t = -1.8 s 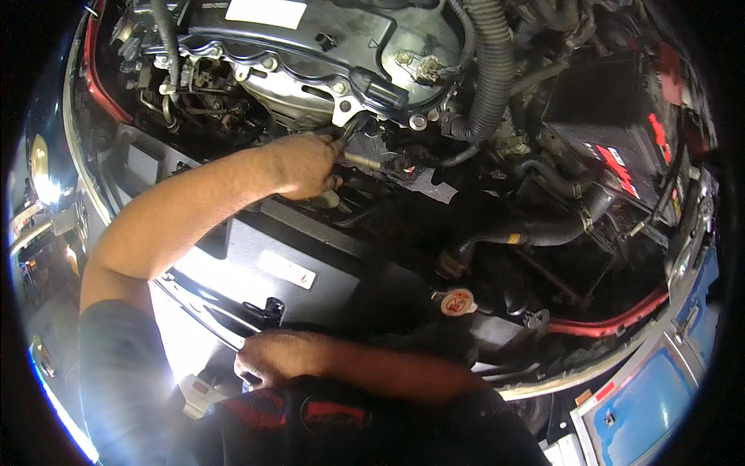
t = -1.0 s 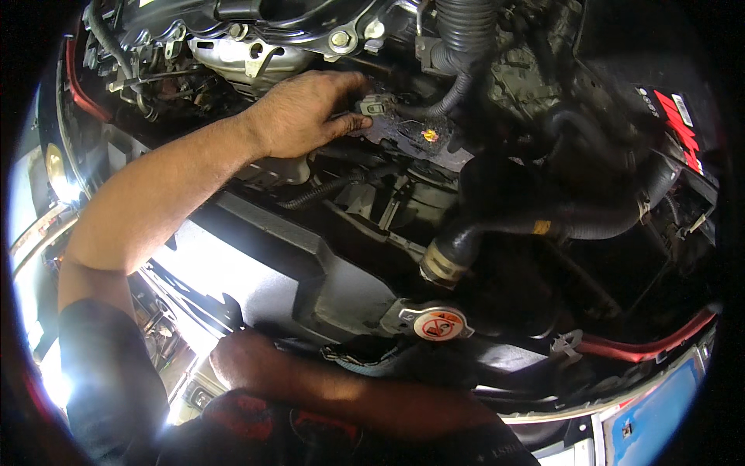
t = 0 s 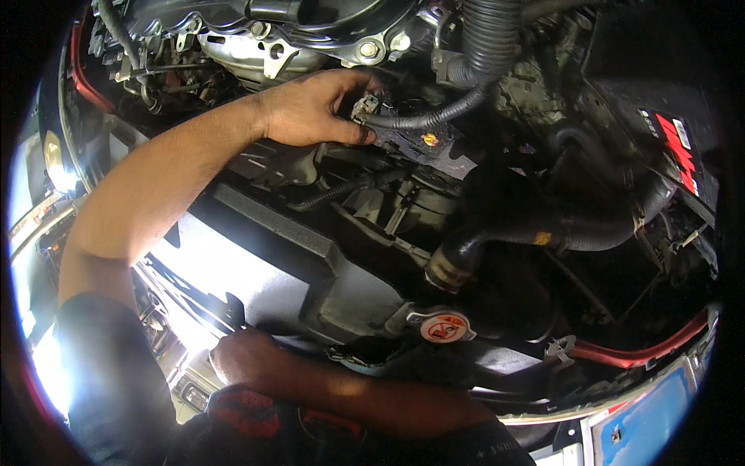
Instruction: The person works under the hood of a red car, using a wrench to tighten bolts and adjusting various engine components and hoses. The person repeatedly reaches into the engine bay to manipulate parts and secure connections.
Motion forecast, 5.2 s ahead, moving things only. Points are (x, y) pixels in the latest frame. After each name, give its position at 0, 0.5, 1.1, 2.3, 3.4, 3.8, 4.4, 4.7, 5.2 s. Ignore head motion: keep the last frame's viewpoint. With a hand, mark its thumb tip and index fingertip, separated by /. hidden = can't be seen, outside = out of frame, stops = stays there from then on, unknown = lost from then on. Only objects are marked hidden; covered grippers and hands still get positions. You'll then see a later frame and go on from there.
grey sensor connector with cable: (367, 108) (348, 97) (360, 125) (388, 129) (394, 128) stops
left hand: (365, 145)/(381, 91) (343, 129)/(329, 81) (357, 163)/(365, 117) (373, 147)/(385, 99) (369, 144)/(372, 117) (328, 212)/(332, 168) unknown
right hand: (229, 377)/(237, 372) (222, 376)/(229, 371) (227, 370)/(237, 365) (235, 367)/(243, 364) (233, 369)/(241, 357) (246, 342)/(254, 329) (301, 281)/(310, 266) (411, 312)/(416, 293) (497, 358)/(496, 343)

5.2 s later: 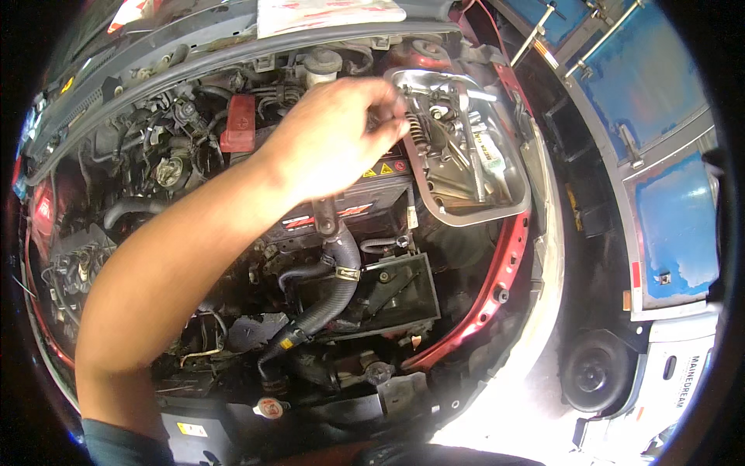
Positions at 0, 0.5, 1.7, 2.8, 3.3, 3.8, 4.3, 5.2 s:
bent metal bracket: hidden (482, 79) (176, 339) (222, 320) (172, 329) (168, 333) (189, 339) (188, 341)
left hand: (395, 130)/(393, 116) (449, 69)/(456, 54) (181, 369)/(176, 360) (230, 345)/(224, 331) (170, 348)/(168, 340) (172, 353)/(179, 344) (186, 361)/(188, 350) (182, 356)/(183, 343)
right hand: (379, 420)/(381, 412) (278, 433)/(277, 424) outside outside outside outside outside (221, 432)/(223, 418)

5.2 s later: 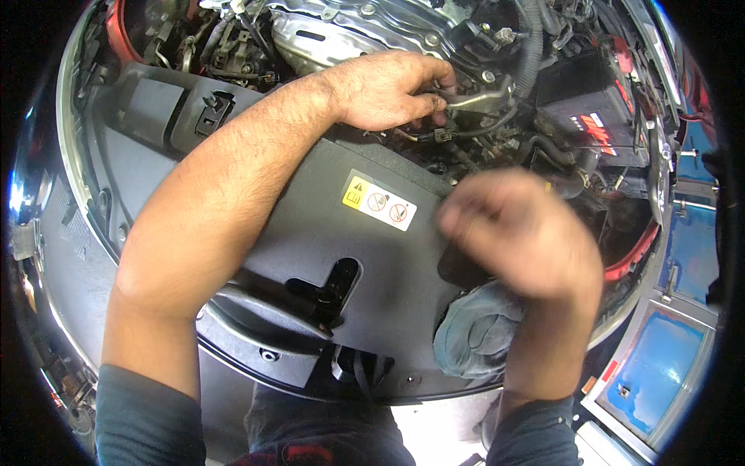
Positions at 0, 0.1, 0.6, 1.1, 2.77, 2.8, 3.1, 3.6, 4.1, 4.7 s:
grey sensor connector with cable: (441, 135) (441, 135) (441, 135) (435, 134) (438, 141) (436, 142) (440, 136) (429, 144) (418, 140) (426, 144)
bent metal bracket: (480, 99) (476, 93) (486, 115) (459, 119) (457, 121) (457, 121) (474, 103) (455, 106) (456, 101) (444, 106)
left hand: (440, 104)/(441, 96) (439, 103)/(439, 92) (411, 116)/(427, 101) (381, 125)/(380, 115) (411, 141)/(408, 127) (411, 141)/(408, 126) (414, 139)/(414, 123) (380, 143)/(378, 131) (390, 138)/(387, 129) (401, 130)/(394, 134)
right hand: (459, 233)/(456, 215) (481, 145)/(481, 147) (506, 104)/(496, 105) (472, 112)/(464, 110) (466, 112)/(468, 119) (467, 111)/(468, 118) (479, 104)/(481, 101) (441, 110)/(439, 116) (421, 117)/(431, 119) (429, 111)/(427, 119)

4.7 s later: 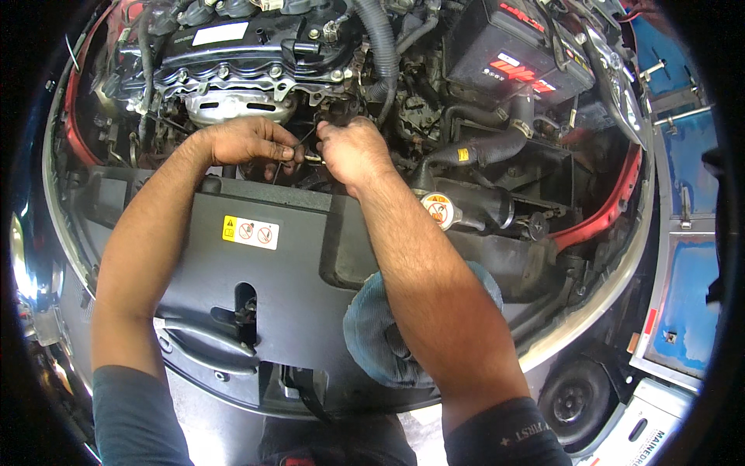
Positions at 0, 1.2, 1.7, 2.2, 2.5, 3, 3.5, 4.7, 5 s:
grey sensor connector with cable: (327, 161) (314, 153) (327, 152) (331, 147) (343, 148) (336, 153) (331, 153) (327, 147) (327, 147)
bent metal bracket: (334, 119) (345, 117) (343, 129) (349, 129) (347, 131) (340, 130) stops
left hand: (294, 158)/(298, 163) (292, 169)/(295, 163) (303, 165)/(309, 158) (304, 143)/(306, 136) (300, 141)/(302, 137) (299, 146)/(303, 140) (300, 143)/(301, 136) (289, 107)/(283, 121) (270, 95)/(270, 115)
right hand: (317, 130)/(326, 137) (323, 136)/(318, 141) (337, 147)/(342, 143) (348, 140)/(347, 135) (354, 148)/(356, 140) (340, 156)/(340, 154) (335, 148)/(335, 149) (354, 115)/(349, 115) (359, 115)/(351, 115)

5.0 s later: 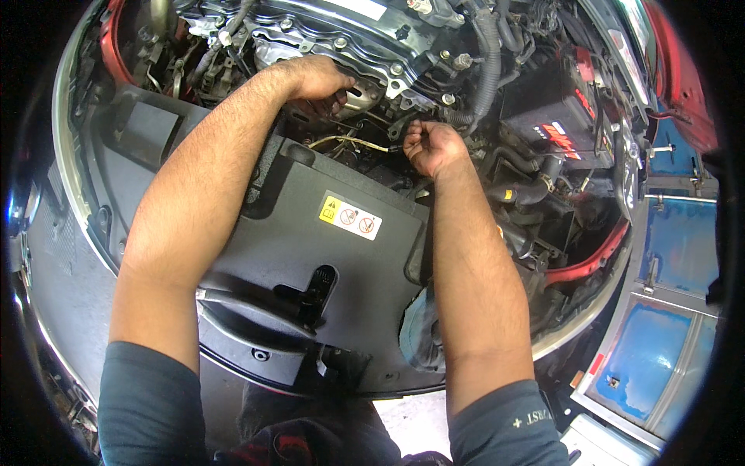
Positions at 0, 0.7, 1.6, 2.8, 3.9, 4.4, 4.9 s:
bent metal bracket: (399, 127) (399, 127) (399, 126) (399, 130) (410, 139) stops
left hand: (353, 78)/(341, 95) (362, 89)/(352, 92) (358, 113)/(336, 127) (363, 141)/(354, 128) (370, 140)/(372, 134) (360, 144)/(371, 137) (353, 141)/(368, 136)
right hand: (421, 124)/(415, 123) (420, 122)/(416, 120) (420, 120)/(415, 119) (423, 118)/(417, 117) (412, 152)/(407, 150) (406, 154)/(403, 150) (403, 148)/(400, 144)

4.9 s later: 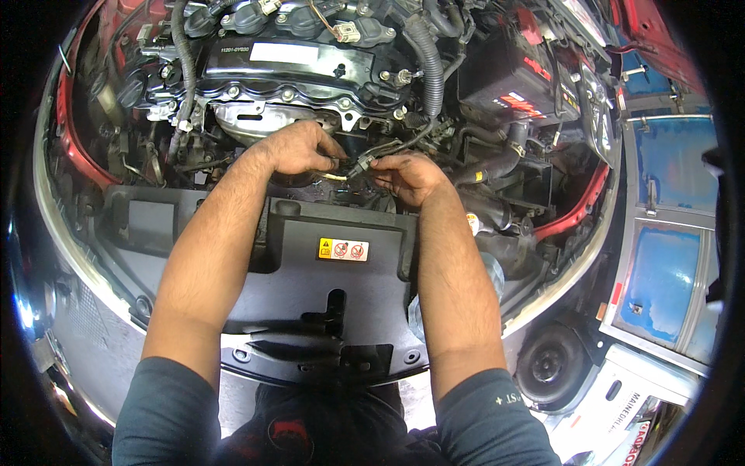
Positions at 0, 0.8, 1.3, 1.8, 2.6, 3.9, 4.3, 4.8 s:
grey sensor connector with cable: (363, 164) (371, 164) (379, 155) stops
bent metal bracket: (381, 149) (383, 140) (370, 130) (375, 138) (372, 127) (365, 126) (367, 128) (378, 134)
left hand: (327, 169)/(339, 158) (319, 163)/(321, 157) (330, 156)/(329, 144) (334, 157)/(330, 147) (329, 158)/(329, 148) (335, 148)/(323, 141) (335, 166)/(328, 154) (336, 178)/(331, 169)
right hand: (373, 159)/(369, 156) (365, 157)/(364, 152) (368, 143)/(367, 137) (400, 140)/(389, 137) (425, 129)/(404, 120) (419, 130)/(393, 121) (420, 121)/(388, 111) (419, 130)/(391, 126)

